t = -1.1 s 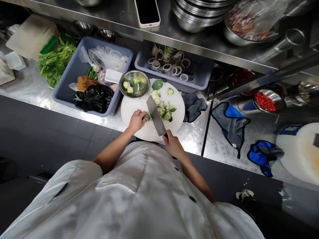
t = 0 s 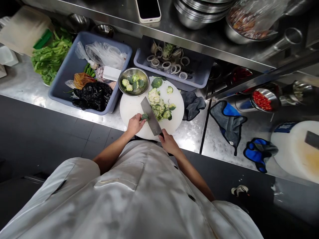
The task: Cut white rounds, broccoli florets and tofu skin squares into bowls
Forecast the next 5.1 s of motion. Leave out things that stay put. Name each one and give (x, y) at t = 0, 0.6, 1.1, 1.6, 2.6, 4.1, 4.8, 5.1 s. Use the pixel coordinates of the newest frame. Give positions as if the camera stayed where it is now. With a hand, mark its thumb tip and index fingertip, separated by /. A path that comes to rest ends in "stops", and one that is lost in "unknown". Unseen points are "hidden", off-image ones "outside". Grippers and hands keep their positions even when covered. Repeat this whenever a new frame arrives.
steel cleaver with black handle: (152, 118) (153, 117) (152, 130) (149, 129) (156, 122) (161, 119) (153, 131) (158, 122)
broccoli floret: (144, 117) (145, 118) (135, 85) hidden hidden hidden hidden hidden
broccoli floret: (170, 90) (170, 90) (170, 90) (172, 87) (144, 117) (142, 108) (177, 101) (150, 97)
left hand: (145, 120)/(142, 119) (144, 122)/(145, 118) (134, 89)/(133, 82) (171, 94)/(175, 91) (144, 121)/(145, 116) (140, 108)/(141, 105) (177, 103)/(180, 101) (156, 102)/(156, 96)
right hand: (160, 136)/(160, 135) (161, 136)/(160, 134) (171, 144)/(169, 144) (161, 140)/(160, 138) (166, 144)/(165, 142) (169, 138)/(169, 138) (166, 145)/(164, 143) (169, 137)/(167, 137)

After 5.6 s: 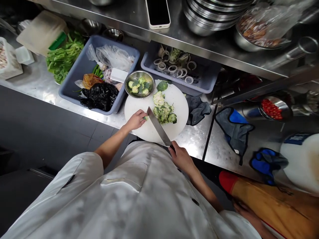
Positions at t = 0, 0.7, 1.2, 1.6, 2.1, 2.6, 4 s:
steel cleaver with black handle: (159, 127) (161, 123) (160, 123) (152, 126) (143, 123) stops
broccoli floret: (146, 118) (146, 114) (146, 107) hidden hidden hidden hidden
left hand: (145, 120)/(148, 117) (146, 111)/(143, 114) (146, 109)/(148, 103) (130, 88)/(131, 80) (133, 97)/(135, 84) (142, 96)/(136, 90) (170, 120)/(176, 116)
right hand: (170, 148)/(169, 147) (169, 140)/(169, 140) (169, 141)/(168, 140) (165, 144)/(164, 141) (157, 137)/(157, 131) (157, 137)/(157, 131) (154, 138)/(156, 135)

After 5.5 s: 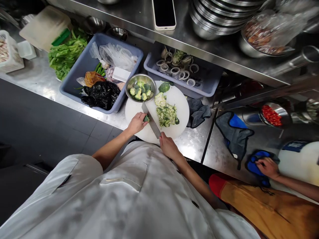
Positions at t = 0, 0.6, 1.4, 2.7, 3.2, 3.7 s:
steel cleaver with black handle: (152, 121) (163, 122) (160, 122) stops
right hand: (160, 138)/(160, 139) (171, 138)/(170, 141) (167, 139)/(166, 141) stops

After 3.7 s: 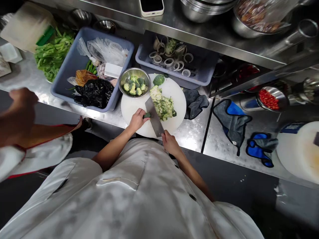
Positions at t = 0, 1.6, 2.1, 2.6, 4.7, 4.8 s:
steel cleaver with black handle: (155, 118) (127, 119) stops
smartphone in white case: (152, 5) outside (155, 17) (139, 113) (151, 120) (149, 112)
left hand: (149, 118)/(145, 117) (119, 122)/(120, 126) unknown
right hand: (164, 134)/(163, 137) (137, 4)/(151, 6) (146, 32)/(168, 6) (134, 124)/(143, 109) (150, 128)/(155, 108) (147, 121)/(152, 96)

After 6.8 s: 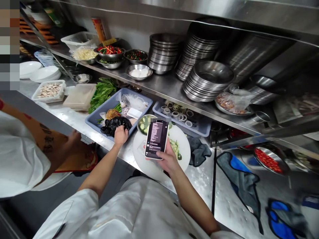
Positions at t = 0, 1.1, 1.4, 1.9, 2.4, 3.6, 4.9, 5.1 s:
smartphone in white case: (157, 139) (157, 152) (156, 154) (160, 155) (155, 154) (157, 147) (165, 152) (168, 153)
left hand: (126, 129)/(126, 128) (127, 131)/(126, 131) (127, 132)/(127, 131) (16, 109)/(4, 106) (9, 106)/(13, 110) (118, 128)/(117, 130) (120, 128)/(118, 130) (121, 124)/(121, 123)
right hand: (156, 153)/(159, 132) (157, 156)/(162, 139) (157, 157)/(161, 139) (163, 158)/(164, 141) (158, 154)/(158, 139) (161, 159)/(160, 136) (167, 168)/(168, 142) (170, 168)/(171, 141)

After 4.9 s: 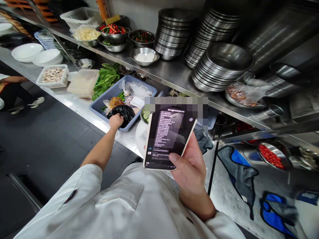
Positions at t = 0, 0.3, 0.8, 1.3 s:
smartphone in white case: (169, 137) (172, 139) (213, 166) (216, 167)
empty steel bowl: (229, 58) (229, 58) (254, 47) (296, 49)
left hand: (123, 116)/(120, 117) (124, 111)/(124, 111) (229, 70)/(225, 66) (204, 69)/(192, 70)
right hand: (171, 151)/(173, 127) (174, 152)/(176, 127) (219, 176)/(219, 157) (221, 172)/(220, 157)

